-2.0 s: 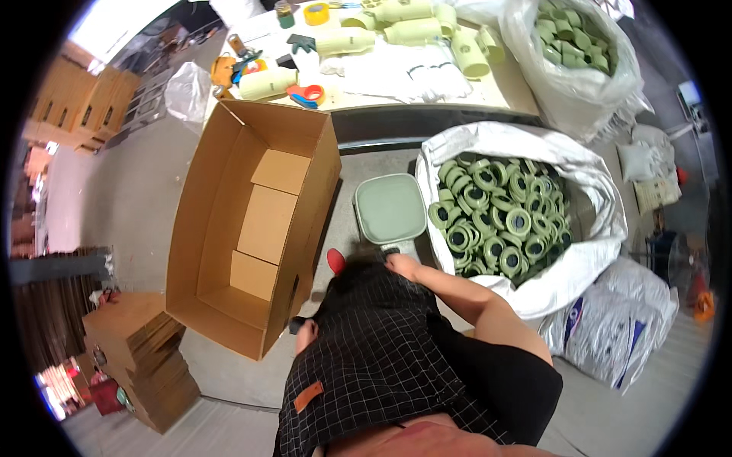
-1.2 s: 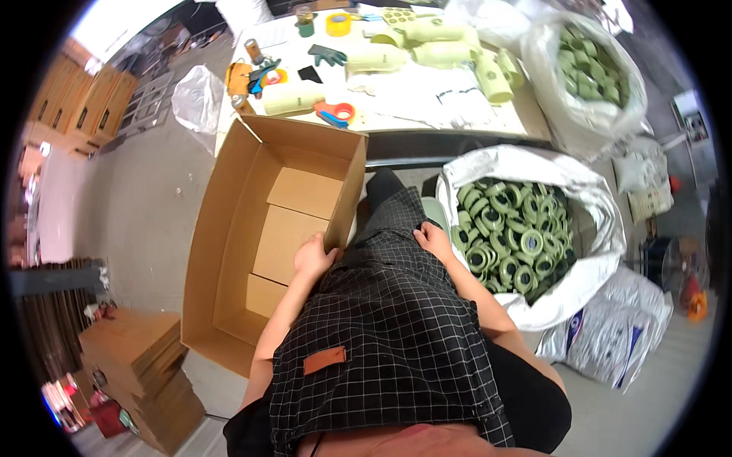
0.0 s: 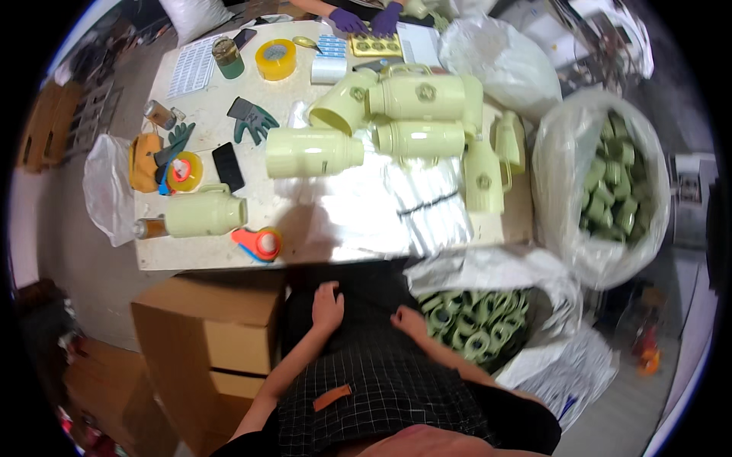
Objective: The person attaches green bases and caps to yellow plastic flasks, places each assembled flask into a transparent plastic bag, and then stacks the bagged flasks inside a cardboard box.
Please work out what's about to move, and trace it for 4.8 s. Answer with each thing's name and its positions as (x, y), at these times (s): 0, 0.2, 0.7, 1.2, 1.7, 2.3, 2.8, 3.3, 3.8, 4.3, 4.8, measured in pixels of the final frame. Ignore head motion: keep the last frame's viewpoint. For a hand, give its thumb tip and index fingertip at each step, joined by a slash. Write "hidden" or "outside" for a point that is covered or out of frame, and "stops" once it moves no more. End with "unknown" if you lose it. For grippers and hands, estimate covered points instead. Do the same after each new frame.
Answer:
large open cardboard box: (208, 348) (208, 348) (208, 348) (208, 348) (208, 348) (247, 354) (222, 364) (221, 362) (213, 354) (235, 337) (309, 359)
yellow plastic flask with handle: (484, 178) (484, 178) (484, 178) (484, 178) (484, 178) (484, 178) (484, 178) (484, 178) (484, 178) (484, 178) (431, 277)
left hand: (339, 295)/(334, 285) (359, 309)/(350, 303) (417, 303)/(412, 297) (408, 291)/(404, 280) (281, 349)/(270, 348) (317, 384)/(311, 379) (264, 398)/(253, 392) (267, 349)/(237, 344) (257, 332)/(242, 331) (265, 319)/(247, 320) (381, 287)/(374, 269)
right hand: (391, 317)/(399, 318) (417, 324)/(425, 328) (444, 324)/(450, 329) (438, 323)/(441, 329) (450, 293)/(453, 294) (370, 302)/(369, 296) (372, 303)/(372, 299) (373, 302)/(372, 296) (368, 303)/(367, 296) (467, 223)/(471, 220) (477, 263)/(471, 259)

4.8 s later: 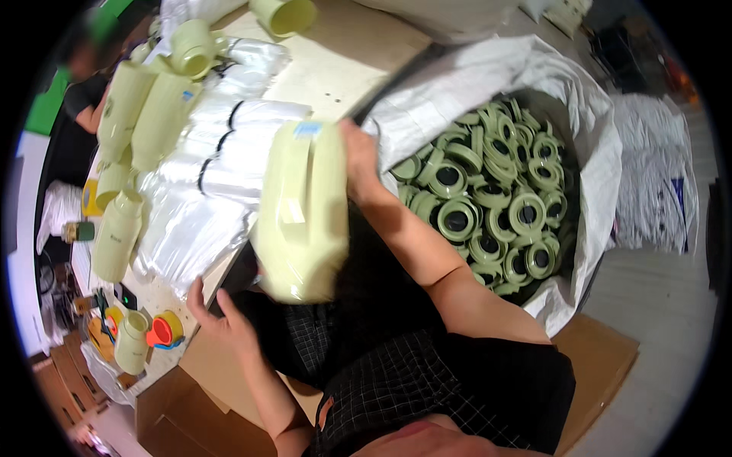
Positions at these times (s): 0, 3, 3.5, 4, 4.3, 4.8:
yellow plastic flask with handle: (302, 211) (330, 264) (341, 277) (341, 288) (341, 298) (349, 289)
green ring-shaped flask base: hidden hidden (435, 168) (342, 231) (346, 254) (350, 255)
left hand: (225, 291)/(200, 280) (318, 312)/(289, 298) (306, 312)/(296, 289) (307, 315)/(301, 293) (307, 323)/(301, 299) (339, 334)/(312, 315)
right hand: (339, 128)/(325, 134) (619, 399)/(676, 363) (428, 162)/(450, 162) (373, 247)/(351, 212) (371, 301)/(339, 264) (359, 254)/(331, 231)

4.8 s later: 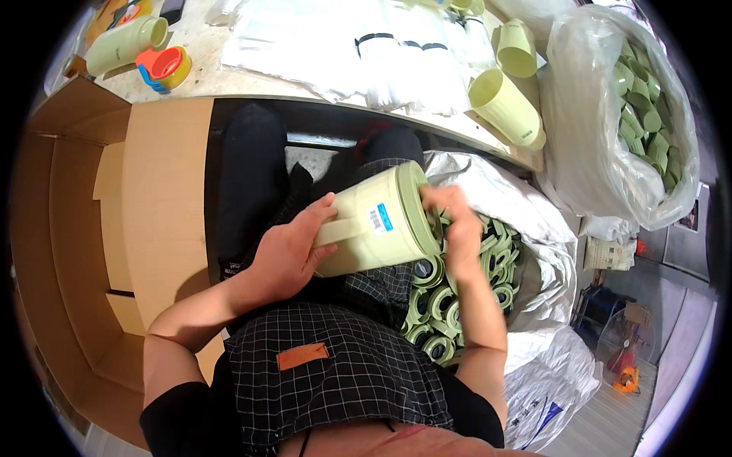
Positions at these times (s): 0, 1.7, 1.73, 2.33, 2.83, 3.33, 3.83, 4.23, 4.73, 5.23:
yellow plastic flask with handle: (364, 226) (340, 212) (340, 212) (340, 212) (340, 212) (325, 173) (124, 297) hidden hidden hidden
yellow plastic flask with handle: (508, 109) (508, 109) (508, 109) (508, 109) (508, 109) (508, 109) (508, 109) (508, 109) (519, 122) (525, 157)
green cup-shaped flask cap: hidden (278, 236) (278, 236) (278, 236) (278, 236) (184, 305) (133, 350) (166, 375) hidden hidden
green ring-shaped flask base: (420, 210) (403, 187) (403, 187) (403, 187) (403, 187) (354, 126) hidden hidden hidden hidden
transparent plastic bag: hidden (325, 69) (325, 70) (356, 85) (394, 121) (332, 164) (120, 284) hidden hidden hidden
left hand: (328, 248)/(331, 211) (343, 45)/(334, 46) (341, 44)/(332, 46) (365, 70)/(362, 82) (342, 109)/(338, 113) (284, 236)/(276, 200) (110, 308)/(106, 287) (159, 340)/(151, 330) (283, 147)/(295, 118) (373, 186)/(407, 167)
right hand: (461, 219)/(434, 184) (368, 87)/(380, 74) (369, 87)/(384, 73) (367, 89)/(368, 83) (444, 123)/(447, 123) (334, 235)/(336, 217) (233, 295)/(201, 263) (413, 97)/(437, 86) (535, 113)/(549, 103) (545, 148)/(557, 140)

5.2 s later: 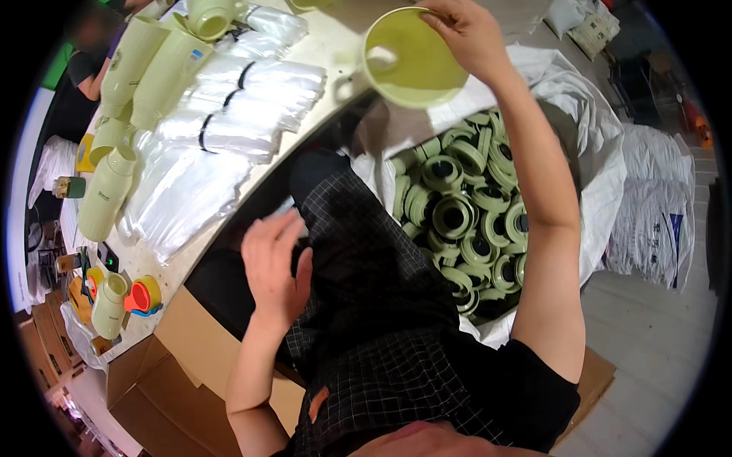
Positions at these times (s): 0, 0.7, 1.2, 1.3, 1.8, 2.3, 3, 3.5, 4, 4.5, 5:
yellow plastic flask with handle: (412, 59) (283, 297) (286, 282) (286, 260) (292, 274) (304, 263) (329, 277) (329, 273) (317, 284) (312, 276) (304, 257)
green cup-shaped flask cap: hidden hidden (410, 180) (419, 177) (335, 233) (307, 330) (300, 332) (297, 329) (291, 327) (284, 325) (291, 328)
green ring-shaped flask base: hidden hidden hidden hidden hidden hidden (333, 214) (349, 213) (335, 228) (342, 222) (317, 214)
transparent plastic bag: hidden hidden hidden hidden hidden hidden hidden hidden hidden (199, 183) (260, 173)
left hand: (304, 250)/(300, 221) (233, 318)/(231, 301) (227, 309)/(227, 293) (229, 297)/(232, 281) (237, 313)/(241, 299) (304, 287)/(274, 250) (287, 299)/(285, 273) (357, 319)/(327, 282) (308, 299)/(279, 273) (193, 158)/(190, 160) (245, 163)/(259, 170)
right hand: (415, 32)/(417, 10) (402, 160)/(416, 160) (407, 166)/(419, 177) (420, 173)/(429, 172) (343, 252)/(331, 185) (403, 192)/(405, 181) (357, 256)/(332, 221) (346, 239)/(338, 207) (328, 254)/(316, 222) (315, 221)/(299, 190) (275, 174)/(276, 161)

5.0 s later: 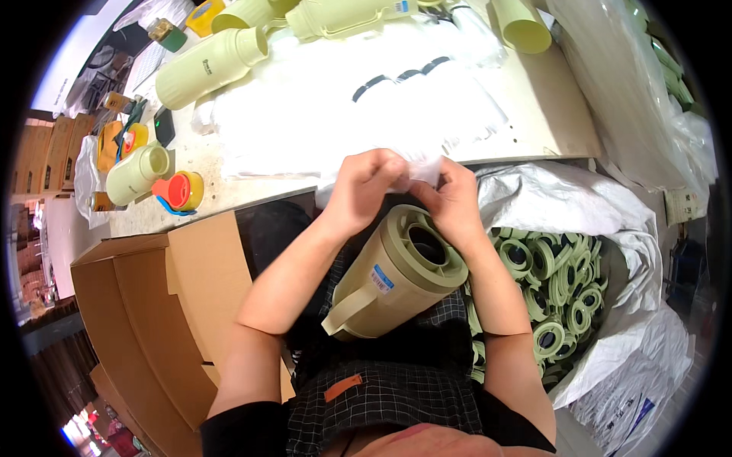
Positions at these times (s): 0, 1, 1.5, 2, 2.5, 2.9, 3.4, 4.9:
yellow plastic flask with handle: (387, 278) (316, 261) (226, 409) hidden hidden hidden hidden hidden
yellow plastic flask with handle: (209, 66) (209, 66) (209, 66) (209, 66) (235, 71) (244, 103) (247, 102) (278, 164)
green cup-shaped flask cap: (330, 332) (333, 339) (221, 428) hidden hidden hidden hidden hidden
green ring-shaped flask base: (424, 247) (303, 195) hidden hidden hidden hidden hidden hidden
transparent plastic bag: (395, 171) (308, 257) (226, 408) hidden hidden hidden hidden hidden
large clear sack of green caps: (635, 80) (635, 80) (635, 80) (635, 80) (635, 80) (667, 151) (679, 203) (690, 179)
left hand: (389, 152)/(396, 168) (291, 321)/(273, 304) (236, 403)/(237, 393) (183, 271)/(168, 252) (199, 94)/(202, 90) (198, 148)/(200, 140) (219, 135)/(219, 129) (198, 176)/(211, 158)
right hand: (408, 183)/(415, 170) (359, 343)/(356, 314) (358, 336)/(346, 325) (351, 307)/(345, 294) (631, 105)/(660, 94) (617, 83)/(628, 87) (608, 222)/(617, 209) (665, 196)/(695, 204)

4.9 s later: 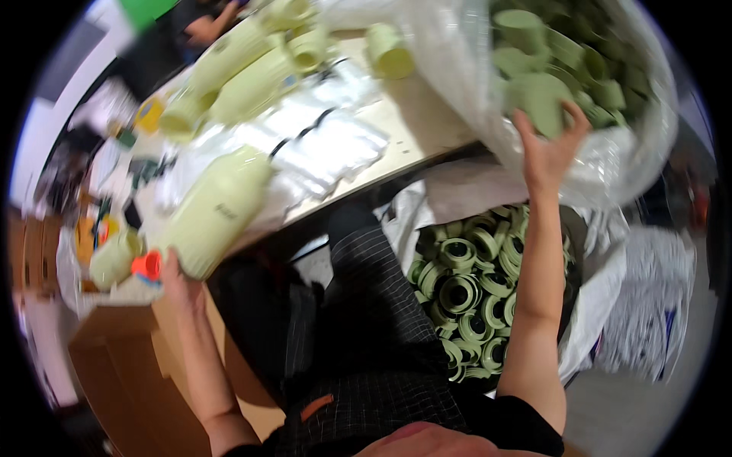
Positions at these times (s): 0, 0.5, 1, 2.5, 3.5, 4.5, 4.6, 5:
yellow plastic flask with handle: (217, 213) (273, 269) (286, 290) (342, 312) (322, 305) stops
green cup-shaped flask cap: (540, 103) (358, 222) (323, 354) (308, 353) (298, 351) stops
green ring-shaped flask base: hidden hidden hidden (363, 271) (341, 262) (340, 256) stops
transparent plastic bag: hidden hidden hidden hidden hidden (243, 200) (267, 198) (315, 206)
left hand: (169, 247)/(176, 233) (234, 310)/(233, 287) (200, 243)/(221, 263) (349, 350)/(335, 313) (220, 150)/(213, 142) (238, 166)/(245, 170) (260, 180)/(275, 185) (290, 218)/(298, 232)
right hand: (520, 112)/(561, 98) (375, 215)/(361, 193) (370, 332)/(371, 301) (371, 291)/(365, 260) (337, 255)/(325, 231) (315, 234)/(312, 226) (319, 221)/(320, 209) (350, 209)/(354, 208)

